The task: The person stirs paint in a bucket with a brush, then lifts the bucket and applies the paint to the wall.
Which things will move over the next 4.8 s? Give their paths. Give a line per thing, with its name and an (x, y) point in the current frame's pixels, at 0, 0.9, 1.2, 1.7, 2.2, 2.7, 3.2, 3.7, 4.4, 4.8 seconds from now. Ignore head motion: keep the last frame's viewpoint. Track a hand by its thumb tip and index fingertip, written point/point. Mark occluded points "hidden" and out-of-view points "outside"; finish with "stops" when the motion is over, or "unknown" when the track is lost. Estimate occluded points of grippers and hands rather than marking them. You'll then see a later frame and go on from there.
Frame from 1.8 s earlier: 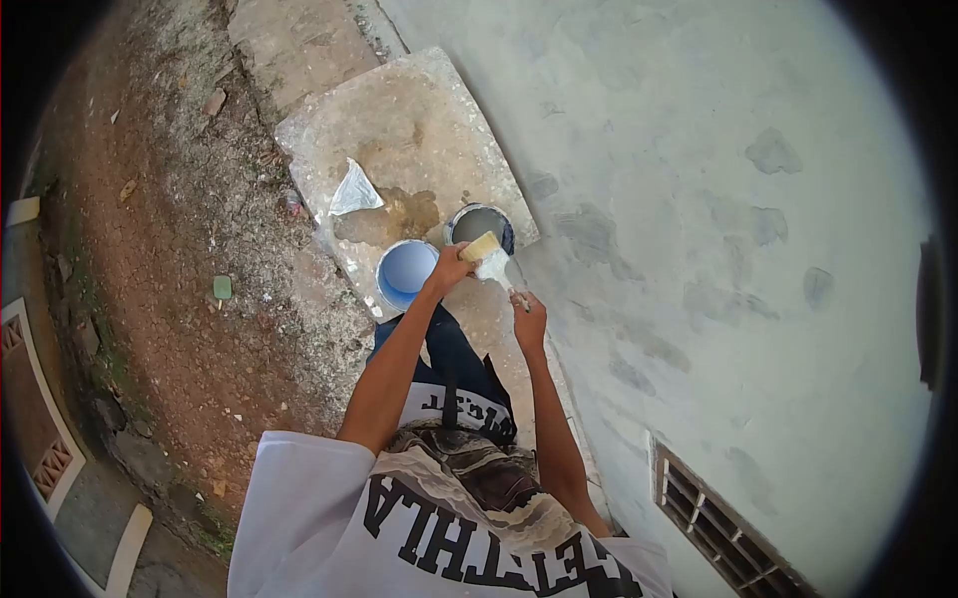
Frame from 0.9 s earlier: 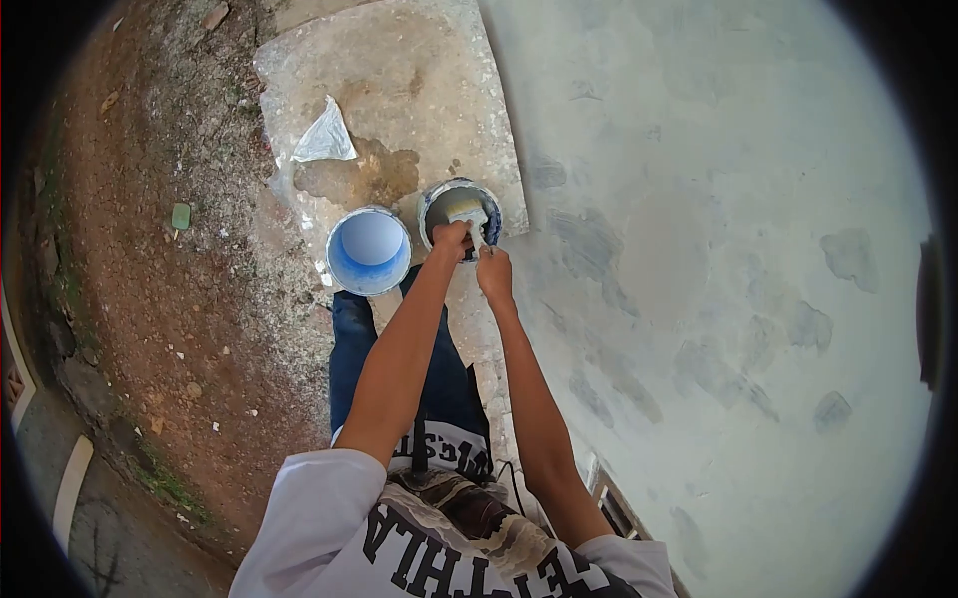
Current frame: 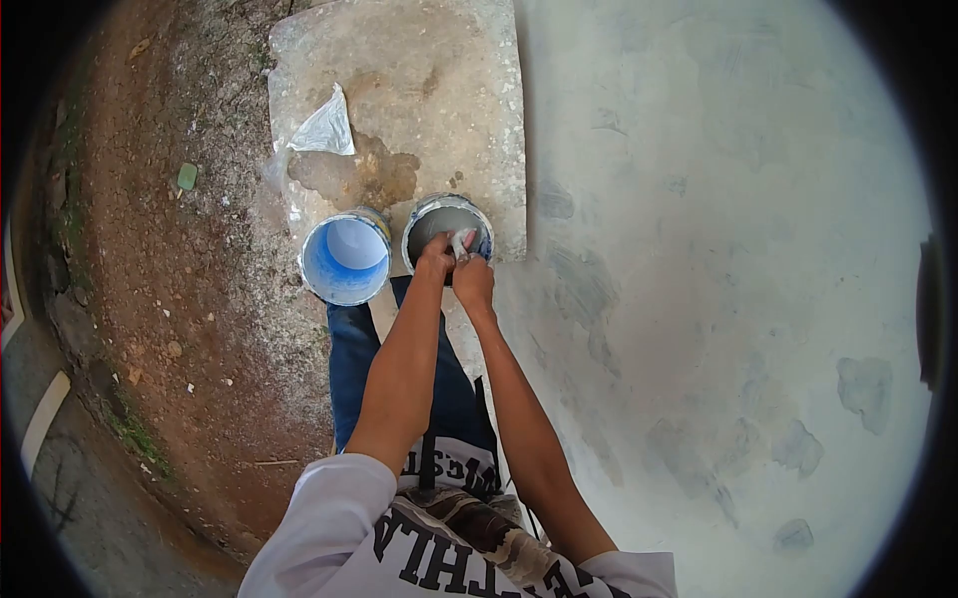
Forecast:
right hand: (463, 256)/(466, 264) (463, 258)/(461, 268) (462, 258)/(462, 265) (462, 255)/(460, 266) (464, 257)/(457, 268) (462, 270)/(461, 276) (461, 254)/(456, 263) (467, 254)/(453, 261) (466, 260)/(455, 266) (473, 285)/(468, 298)

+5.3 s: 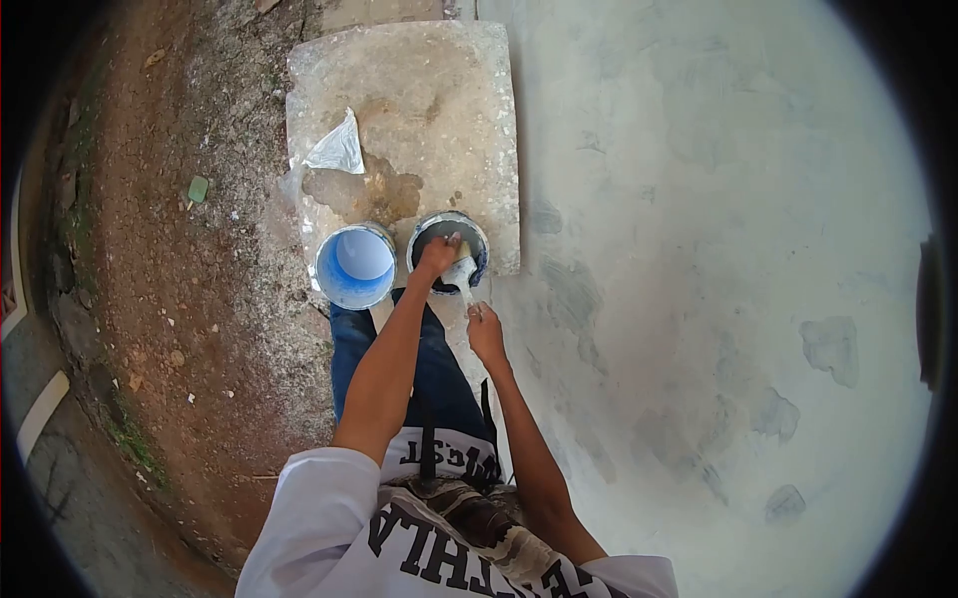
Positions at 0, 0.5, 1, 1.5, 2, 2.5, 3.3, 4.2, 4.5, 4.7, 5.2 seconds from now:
left hand: (460, 236)/(447, 245) (460, 261)/(448, 255) (434, 250)/(433, 249) (462, 256)/(463, 258) (457, 246)/(458, 249) (459, 245)/(459, 250) (457, 239)/(455, 242) (446, 238)/(460, 254) (442, 245)/(447, 255) (446, 236)/(451, 248) (450, 240)/(448, 250)
right hand: (474, 304)/(474, 309) (480, 304)/(482, 315) (484, 314)/(484, 318) (456, 305)/(472, 297) (443, 285)/(460, 280) (441, 272)/(459, 263) (457, 262)/(453, 265) (456, 266)/(452, 274) (457, 264)/(449, 272) (460, 263)/(453, 270) (462, 278)/(465, 280)

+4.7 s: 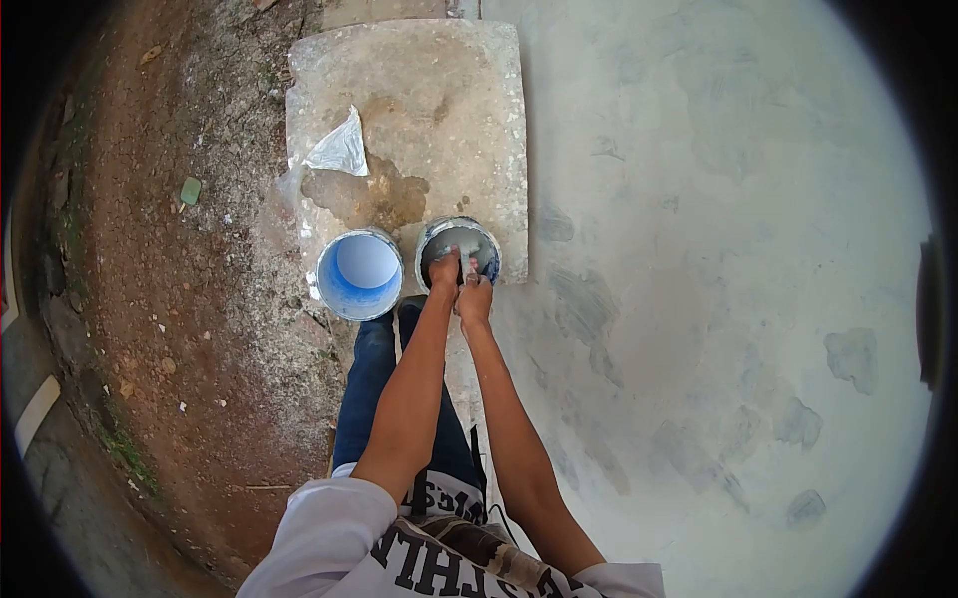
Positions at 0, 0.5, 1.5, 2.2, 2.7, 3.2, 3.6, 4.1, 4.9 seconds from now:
white-handled paintbrush: (467, 262) (472, 267) (471, 274) (464, 275) (460, 272) (459, 274) (439, 268) (443, 270) (458, 272)
left hand: (456, 243)/(460, 255) (459, 248)/(456, 258) (479, 253)/(481, 256) (465, 253)/(462, 256) (463, 249)/(466, 253) (453, 270)/(441, 263) (442, 292)/(427, 273) (441, 289)/(429, 267) (454, 239)/(444, 255)
right hand: (470, 271)/(462, 279) (475, 288)/(477, 290) (476, 296)/(475, 296) (466, 293)/(471, 294) (459, 285)/(465, 293) (470, 262)/(472, 270) (456, 249)/(463, 249) (459, 256)/(466, 259) (472, 250)/(468, 254)

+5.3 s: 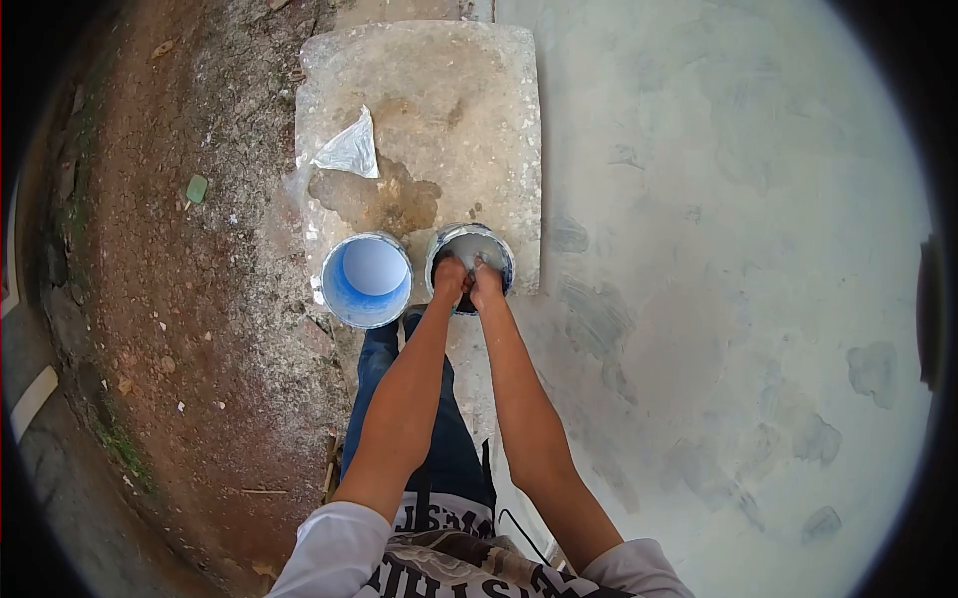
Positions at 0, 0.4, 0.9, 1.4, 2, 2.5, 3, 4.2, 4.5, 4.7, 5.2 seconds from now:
left hand: (463, 256)/(462, 271) (457, 250)/(466, 273) (456, 247)/(461, 275) (457, 261)/(453, 262) (460, 259)/(461, 269) (453, 261)/(462, 271) (463, 262)/(458, 268) (446, 257)/(445, 268) (457, 246)/(456, 266) (457, 246)/(455, 266) (470, 253)/(451, 255)

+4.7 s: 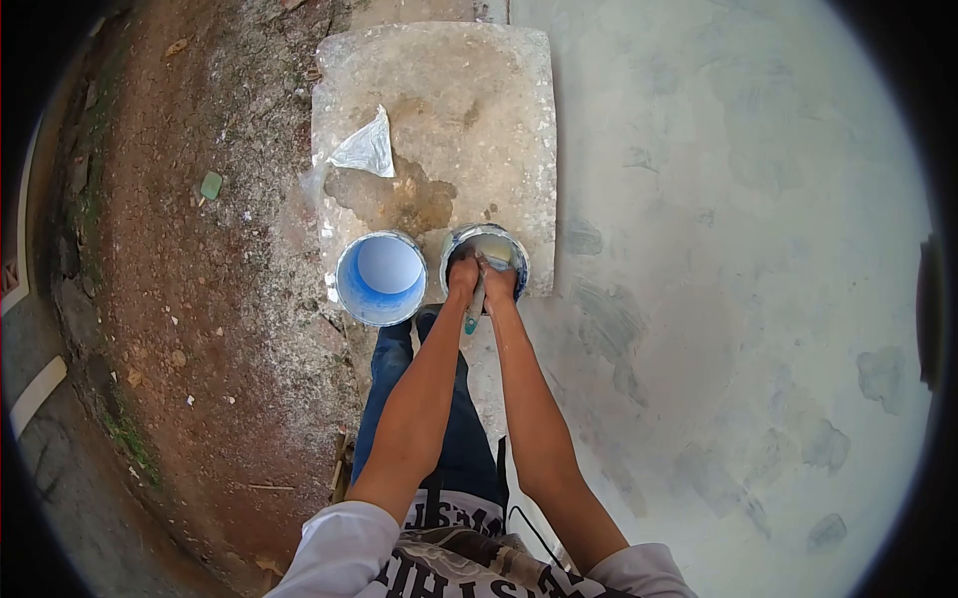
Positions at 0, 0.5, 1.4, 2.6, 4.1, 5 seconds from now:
white-handled paintbrush: (485, 271) (483, 278) (485, 266) (484, 275) (483, 278) (510, 284)
left hand: (472, 246)/(470, 266) (485, 253)/(466, 255) (478, 257)/(476, 267) (473, 251)/(467, 255) (476, 258)/(479, 257) (490, 264)/(489, 258)
right hand: (486, 255)/(488, 254) (501, 261)/(491, 264) (495, 260)/(487, 259) (495, 256)/(490, 258) (494, 255)/(503, 255) (528, 325)/(525, 303)

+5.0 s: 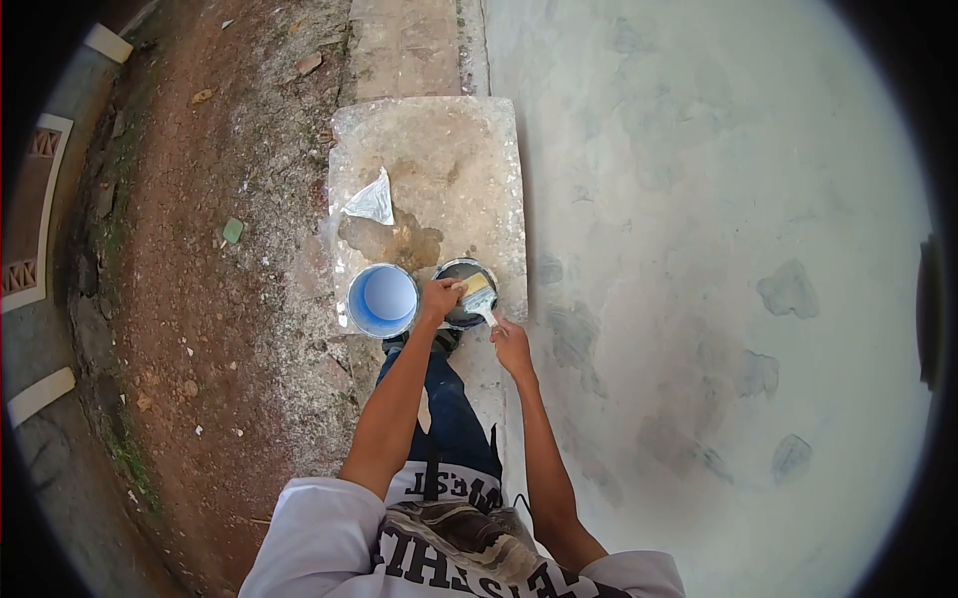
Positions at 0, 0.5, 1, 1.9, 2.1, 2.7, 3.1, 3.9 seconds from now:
white-handled paintbrush: (481, 299) (477, 321) (477, 338) (460, 336) (460, 334) (444, 339) (437, 341) (445, 339)
left hand: (465, 284)/(465, 281) (434, 329)/(429, 326) (409, 345)/(407, 334) (407, 351)/(404, 340) (407, 351)/(403, 341) (379, 330)/(384, 342) (368, 328)/(373, 330) (367, 327)/(372, 328)
right hand: (495, 328)/(493, 312) (489, 353)/(492, 332) (480, 364)/(488, 352) (468, 351)/(472, 352) (471, 350)/(473, 355) (443, 369)/(449, 360) stops

